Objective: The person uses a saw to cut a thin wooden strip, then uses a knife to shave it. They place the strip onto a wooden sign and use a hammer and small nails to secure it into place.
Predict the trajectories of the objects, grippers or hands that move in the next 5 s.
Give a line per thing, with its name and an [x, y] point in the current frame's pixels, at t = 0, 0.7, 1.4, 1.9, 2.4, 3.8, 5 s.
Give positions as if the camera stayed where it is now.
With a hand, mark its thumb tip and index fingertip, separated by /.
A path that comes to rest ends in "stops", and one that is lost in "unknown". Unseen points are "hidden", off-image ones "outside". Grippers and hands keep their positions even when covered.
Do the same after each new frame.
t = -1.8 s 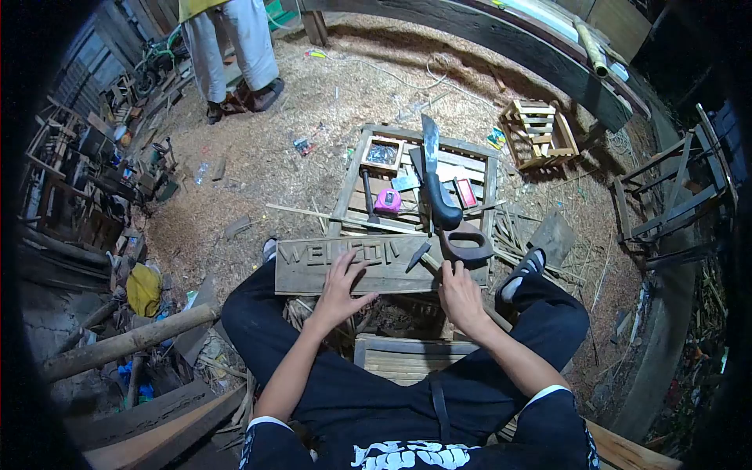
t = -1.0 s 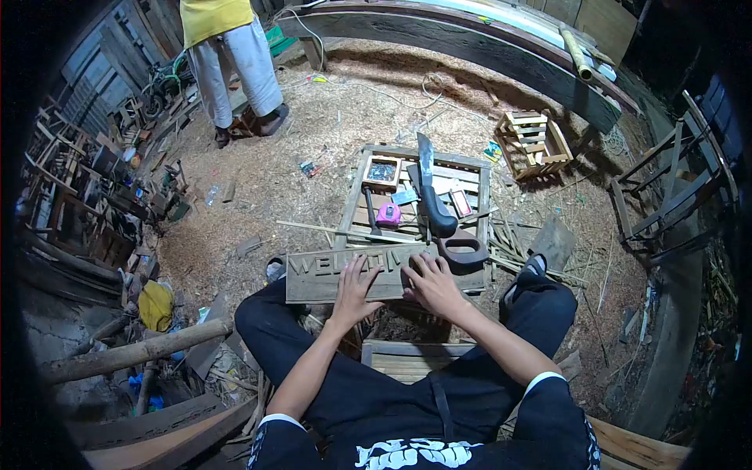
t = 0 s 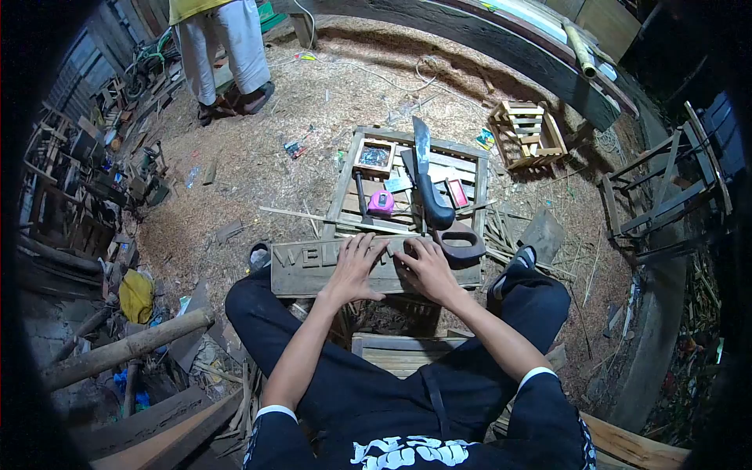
long thin wooden strip: [341, 222] [341, 222] [341, 222] [337, 218] [348, 208] [414, 182] [379, 180]
left hand: [380, 295]/[386, 235] [392, 281]/[389, 240] [376, 244]/[374, 223] [361, 223]/[362, 214] [345, 212]/[354, 195] [387, 273]/[381, 218] [377, 242]/[375, 226]
right hand: [405, 269]/[398, 249] [404, 261]/[402, 241] [410, 243]/[410, 218] [395, 226]/[396, 220] [381, 211]/[378, 203] [403, 227]/[402, 218] [412, 217]/[396, 191]

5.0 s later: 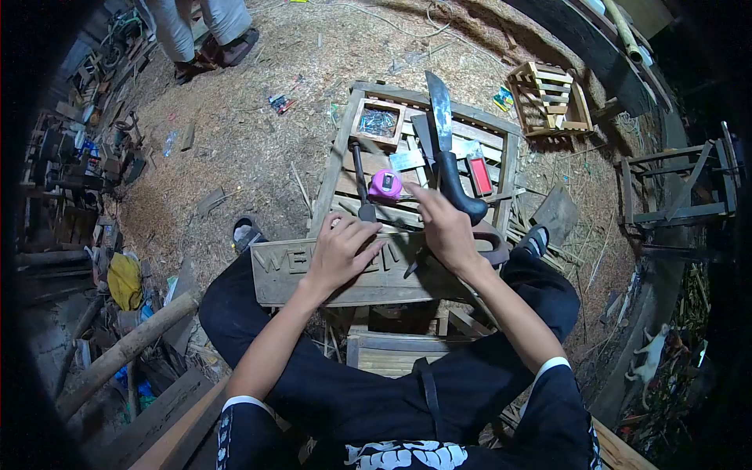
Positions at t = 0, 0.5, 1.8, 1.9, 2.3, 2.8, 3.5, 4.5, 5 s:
long thin wooden strip: [385, 164] [345, 166] [369, 178] stops
short wooden piece: hidden hidden [394, 237] [394, 239] [395, 244] [400, 241] [394, 248] [400, 251] [400, 254]
left hand: [380, 243]/[378, 223] [344, 214]/[347, 195] [384, 247]/[383, 215] [385, 249]/[387, 224] [391, 260]/[400, 242] [378, 239]/[384, 215] [383, 252]/[385, 229] [385, 268]/[392, 234] [384, 269]/[384, 237]
right hand: [426, 213]/[408, 180] [421, 213]/[407, 193] [406, 238]/[403, 222] [408, 238]/[405, 221] [397, 246]/[396, 234] [415, 237]/[404, 231] [407, 248]/[392, 210] [404, 265]/[398, 230] [406, 272]/[402, 240]

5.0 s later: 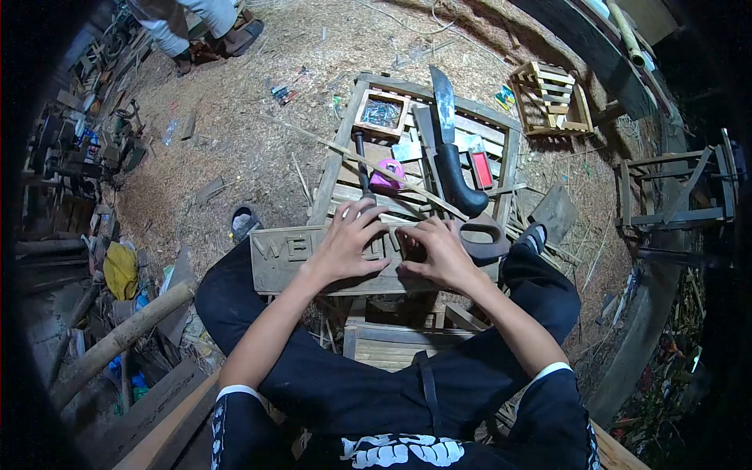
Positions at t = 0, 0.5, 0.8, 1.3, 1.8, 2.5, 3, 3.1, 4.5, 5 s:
left hand: [385, 258]/[385, 226] [386, 258]/[385, 227] [387, 257]/[388, 227] [387, 259]/[391, 225] [386, 259]/[391, 224] [385, 257]/[386, 227] [384, 258]/[386, 227] [384, 258]/[387, 227] [387, 256]/[387, 209] [366, 260]/[357, 214]
right hand: [406, 261]/[403, 229] [417, 253]/[416, 223] [410, 248]/[413, 219] [409, 251]/[409, 221] [408, 250]/[410, 221] [407, 247]/[408, 219] [409, 252]/[411, 222] [408, 251]/[411, 221] [411, 251]/[405, 239] [413, 243]/[408, 229]

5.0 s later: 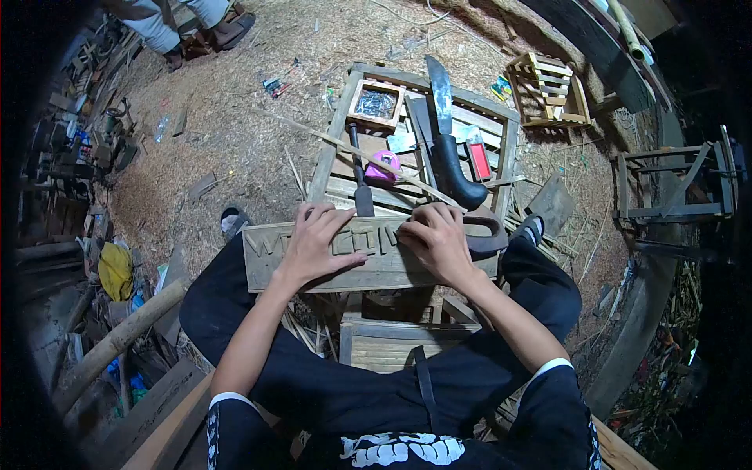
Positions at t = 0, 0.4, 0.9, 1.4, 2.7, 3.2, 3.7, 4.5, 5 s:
wooden welcome sign: [368, 254] [369, 254] [372, 256] [372, 256] [365, 254] [362, 277] [363, 279] [354, 280] [355, 265]
short wooden piece: [397, 239] [400, 238] [398, 238] [397, 238] [391, 235] [389, 252] hidden hidden hidden
left hand: [362, 256]/[351, 208] [373, 253]/[368, 209] [379, 253]/[383, 218] [381, 253]/[388, 217] [352, 297]/[362, 223] [351, 315]/[368, 260] [351, 316]/[365, 258] [342, 318]/[351, 255] [334, 303]/[349, 242]
right hand: [410, 237]/[405, 223] [406, 235]/[405, 225] [405, 236]/[402, 226] [404, 238]/[400, 225] [396, 247]/[394, 216] [394, 261]/[389, 235] [374, 241]/[372, 222] [351, 222]/[347, 212] [372, 211]/[368, 198]

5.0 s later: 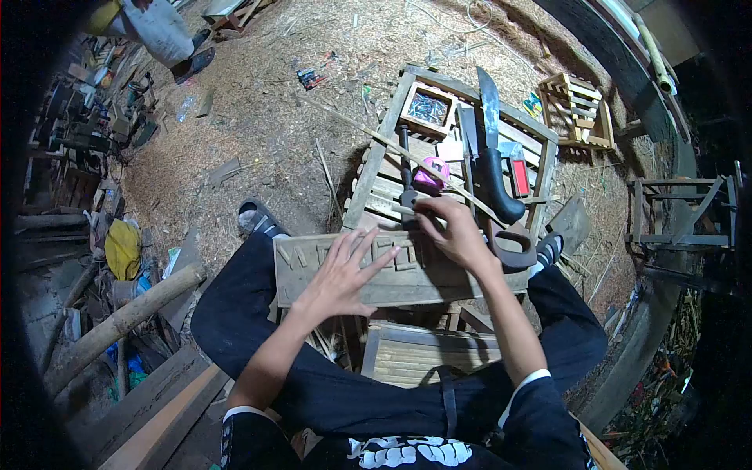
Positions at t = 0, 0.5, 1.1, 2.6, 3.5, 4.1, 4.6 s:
wooden welcome sign: [397, 269] [412, 263] stops
left hand: [370, 305]/[396, 245] [419, 266]/[423, 212] [427, 259]/[430, 227] [424, 261]/[425, 229] [418, 262]/[421, 228] stops
right hand: [421, 217]/[417, 202] [460, 242]/[459, 223] [454, 262]/[461, 228] [445, 265]/[439, 221] [447, 267]/[450, 223] stops

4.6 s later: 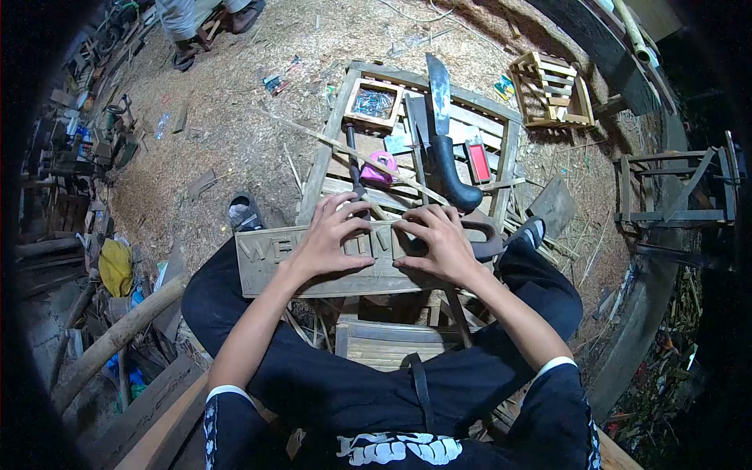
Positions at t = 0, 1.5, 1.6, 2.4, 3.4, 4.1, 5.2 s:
short wooden piece: [392, 242] [391, 243] [392, 243] [394, 242] [395, 243] [398, 243] [383, 215]
right hand: [401, 260]/[399, 220] [400, 261]/[398, 220] [400, 261]/[399, 220] [404, 258]/[402, 217] [406, 260]/[402, 221] [407, 259]/[405, 219] [394, 216]/[396, 200]

